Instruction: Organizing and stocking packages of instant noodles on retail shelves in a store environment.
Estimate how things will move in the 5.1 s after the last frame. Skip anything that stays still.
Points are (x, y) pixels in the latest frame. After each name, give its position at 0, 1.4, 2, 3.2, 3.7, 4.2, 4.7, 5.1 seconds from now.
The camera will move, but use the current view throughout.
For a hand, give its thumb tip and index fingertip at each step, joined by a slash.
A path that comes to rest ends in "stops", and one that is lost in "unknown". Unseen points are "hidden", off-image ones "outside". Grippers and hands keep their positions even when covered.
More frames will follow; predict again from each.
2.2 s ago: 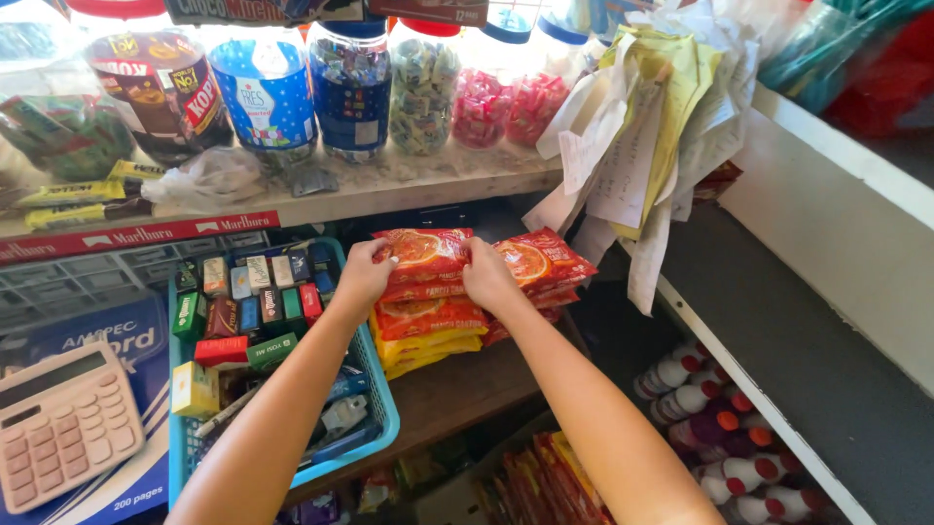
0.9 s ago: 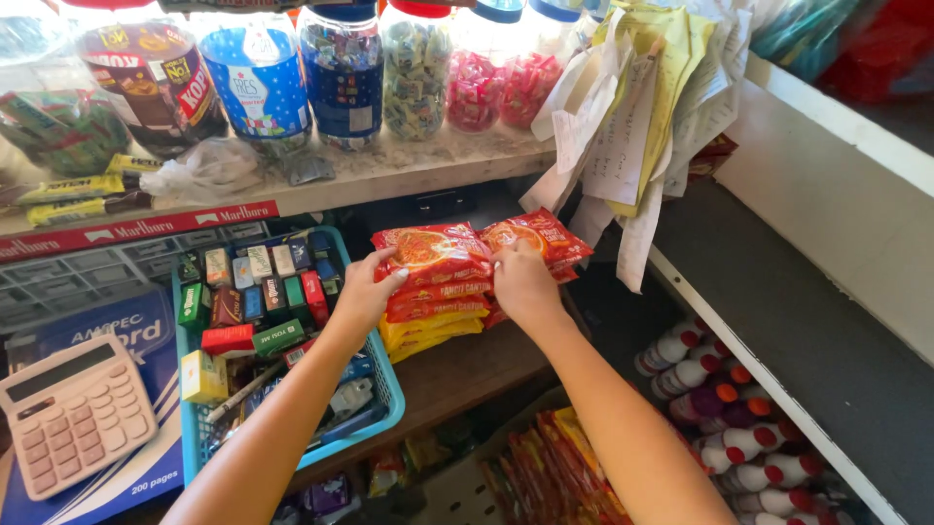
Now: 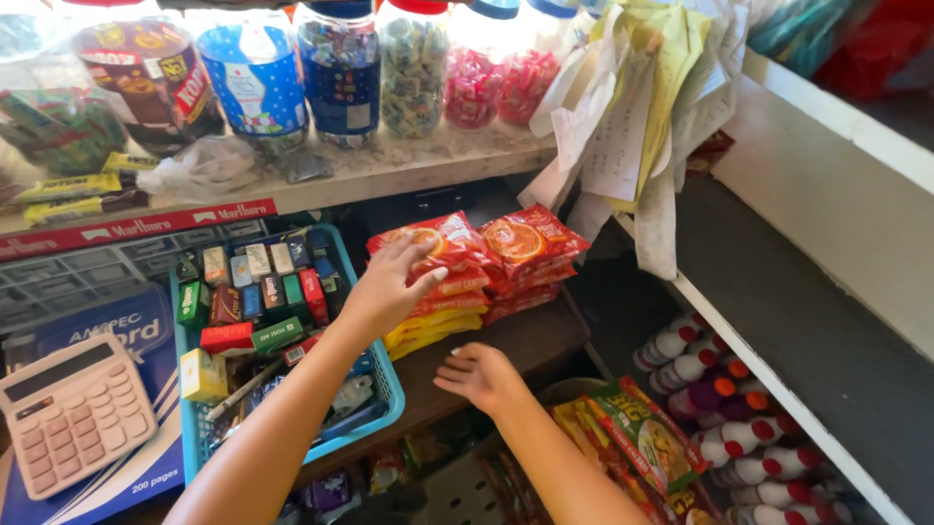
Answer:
red noodle packet: (432, 244) (428, 238) (419, 239) (412, 218) stops
left hand: (434, 275)/(433, 240) (427, 292)/(430, 243) (420, 288)/(424, 236) (654, 343)/(660, 276) outside outside outside outside
right hand: (465, 346)/(466, 335) (446, 309)/(438, 292) (446, 326)/(441, 297) (726, 408)/(704, 374) outside unknown

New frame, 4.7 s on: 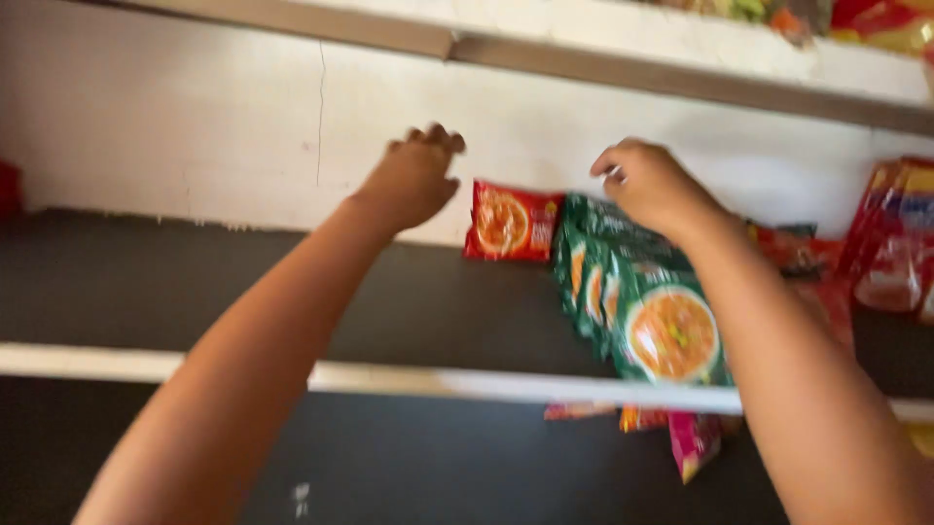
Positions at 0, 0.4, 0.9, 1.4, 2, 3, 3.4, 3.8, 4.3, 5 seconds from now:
red noodle packet: (512, 223) (512, 223) (528, 219) (593, 314) outside outside outside outside outside outside
left hand: (453, 184)/(459, 150) (494, 206)/(509, 192) (488, 199)/(491, 189) (420, 186)/(417, 180) outside outside outside outside outside outside
right hand: (613, 175)/(599, 169) (583, 214)/(573, 212) (574, 201)/(565, 204) (594, 172)/(595, 170) outside outside outside outside outside outside

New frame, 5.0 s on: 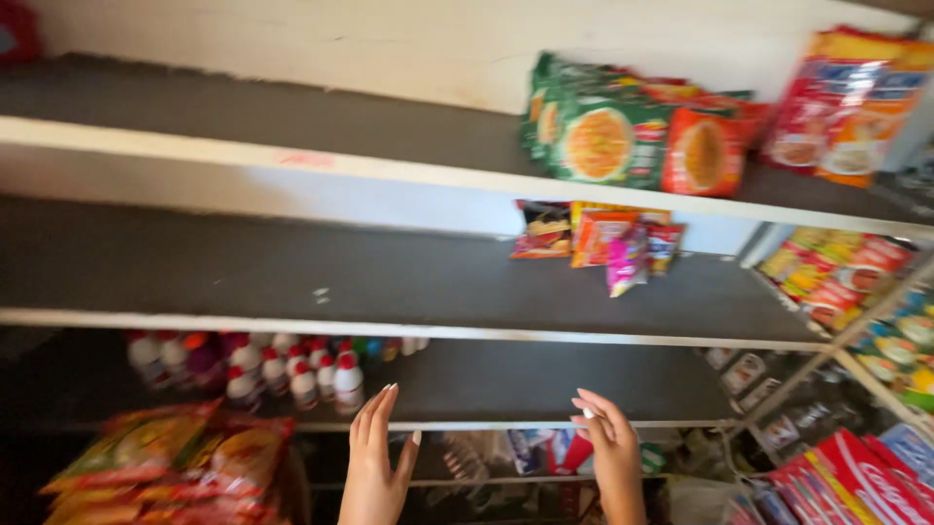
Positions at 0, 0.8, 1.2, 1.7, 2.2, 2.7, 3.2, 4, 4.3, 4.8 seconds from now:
green noodle packet: (610, 144) (610, 144) (585, 150) (599, 130) (606, 232) (438, 399) outside outside outside outside
left hand: (412, 436)/(391, 387) (516, 209)/(513, 172) (530, 165)/(527, 137) (539, 152)/(544, 120) (505, 257)/(505, 199) (365, 440)/(358, 400) outside (2, 519)/outside outside (89, 491)/(34, 476)
right hand: (591, 412)/(583, 394) (662, 241)/(666, 215) (632, 181)/(629, 157) (660, 168)/(659, 134) (651, 267)/(667, 215) (502, 390)/(484, 333) (243, 460)/(186, 433) (77, 415)/(19, 406) (65, 417)/(10, 402) (274, 383)/(265, 367)

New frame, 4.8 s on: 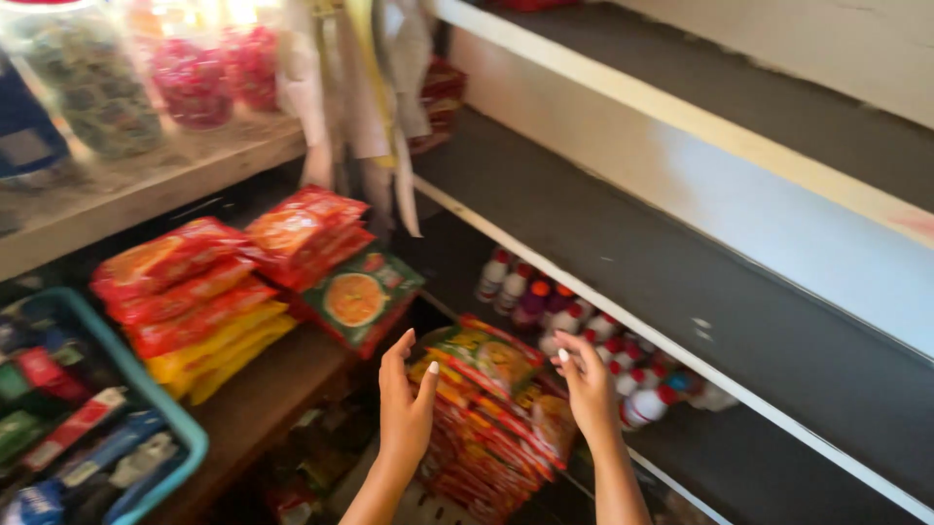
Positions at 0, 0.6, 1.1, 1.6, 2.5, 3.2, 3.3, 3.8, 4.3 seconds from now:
green noodle packet: outside outside outside outside outside outside outside outside (542, 460)
left hand: (432, 365)/(409, 331) (763, 504)/(752, 460) outside outside outside outside outside (665, 505)/(653, 490) (457, 431)/(455, 428)
right hand: (562, 355)/(559, 336) outside outside outside outside outside outside outside (598, 407)/(591, 415)

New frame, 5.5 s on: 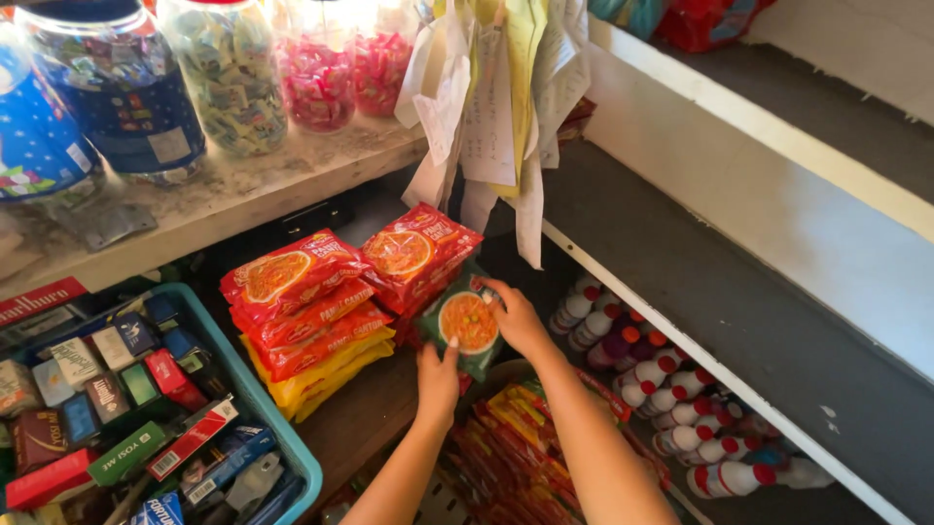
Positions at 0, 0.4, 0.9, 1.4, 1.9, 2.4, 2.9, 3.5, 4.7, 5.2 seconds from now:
green noodle packet: (467, 319) (459, 324) (484, 364) stops
left hand: (454, 336)/(444, 338) (439, 334)/(426, 323) (464, 409)/(426, 392) (691, 516)/(677, 479) outside outside outside outside outside outside
right hand: (487, 298)/(484, 281) (491, 306)/(500, 270) (590, 408)/(591, 386) outside outside outside outside outside outside outside

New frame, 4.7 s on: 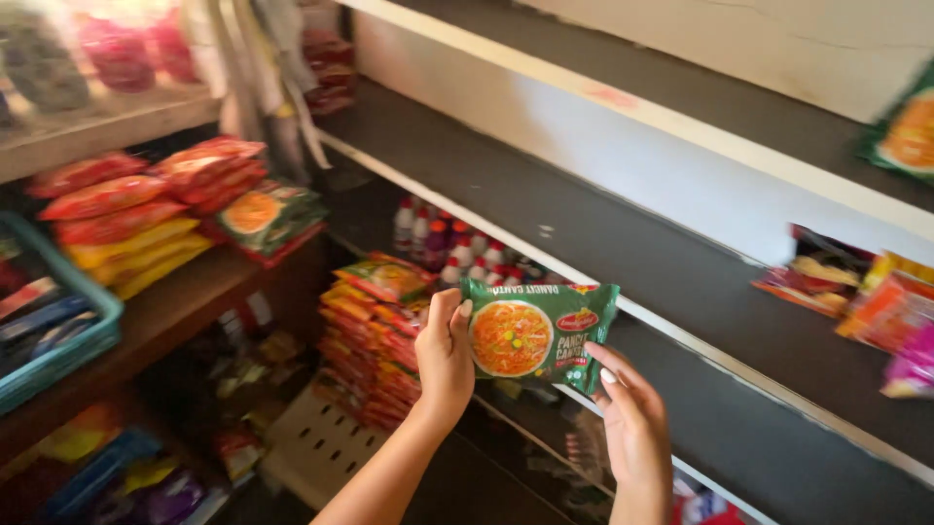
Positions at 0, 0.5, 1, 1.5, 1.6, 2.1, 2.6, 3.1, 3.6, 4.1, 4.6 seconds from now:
green noodle packet: (536, 335) (330, 252) (257, 204) (263, 198) (263, 199) (247, 185) (247, 185) hidden hidden hidden hidden
green noodle packet: (908, 131) (908, 131) (908, 131) (908, 131) (908, 131) (908, 131) (908, 131) (908, 131) (908, 131) (863, 190) (923, 169)
left hand: (463, 303)/(462, 295) (310, 266)/(296, 259) (276, 251)/(271, 233) (278, 246)/(267, 225) (282, 250)/(273, 232) (292, 253)/(273, 235) (437, 298)/(429, 274) (586, 342)/(591, 314) (699, 187)/(712, 154) (799, 126)/(799, 102) (841, 136)/(851, 116)
right hand: (610, 376)/(595, 349) (422, 288)/(423, 254) (339, 224)/(337, 210) (334, 224)/(333, 209) (335, 221)/(333, 206) (403, 248)/(402, 232) (560, 329)/(563, 312) (750, 440)/(758, 419) (885, 324)/(892, 290) (916, 204)/outside outside

